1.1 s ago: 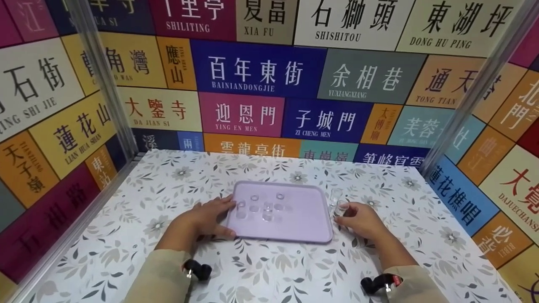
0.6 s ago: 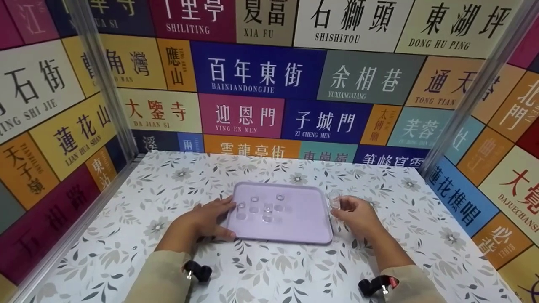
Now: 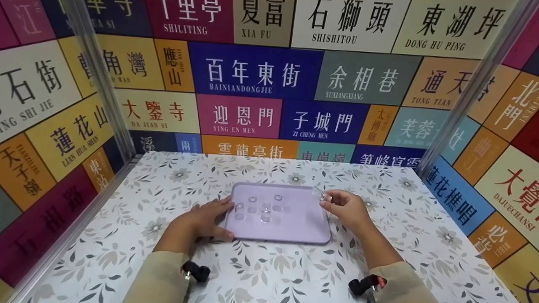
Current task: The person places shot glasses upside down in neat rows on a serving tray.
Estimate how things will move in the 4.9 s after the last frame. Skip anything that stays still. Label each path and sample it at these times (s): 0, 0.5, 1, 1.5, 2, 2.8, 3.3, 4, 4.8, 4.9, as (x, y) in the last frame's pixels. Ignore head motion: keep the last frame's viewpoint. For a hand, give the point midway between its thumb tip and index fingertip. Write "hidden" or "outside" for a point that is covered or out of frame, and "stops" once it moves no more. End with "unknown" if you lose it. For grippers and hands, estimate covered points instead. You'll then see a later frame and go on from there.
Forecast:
clear shot glass: (321, 196) (312, 196) (303, 192) (297, 194) (295, 206) (292, 214) stops
right hand: (327, 195) (320, 188) (305, 185) (298, 186) (299, 198) (299, 197) (320, 182) (342, 177) (335, 196) (335, 198)

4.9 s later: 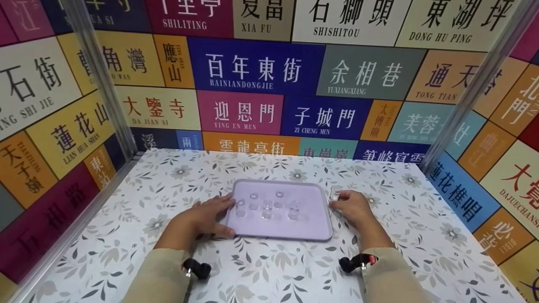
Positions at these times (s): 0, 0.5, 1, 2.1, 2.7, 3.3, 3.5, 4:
clear shot glass: (334, 196) (334, 195) (333, 193) (322, 185) (314, 190) (308, 201) stops
right hand: (337, 194) (338, 194) (336, 189) (326, 178) (317, 182) (311, 191) (311, 192) (315, 187)

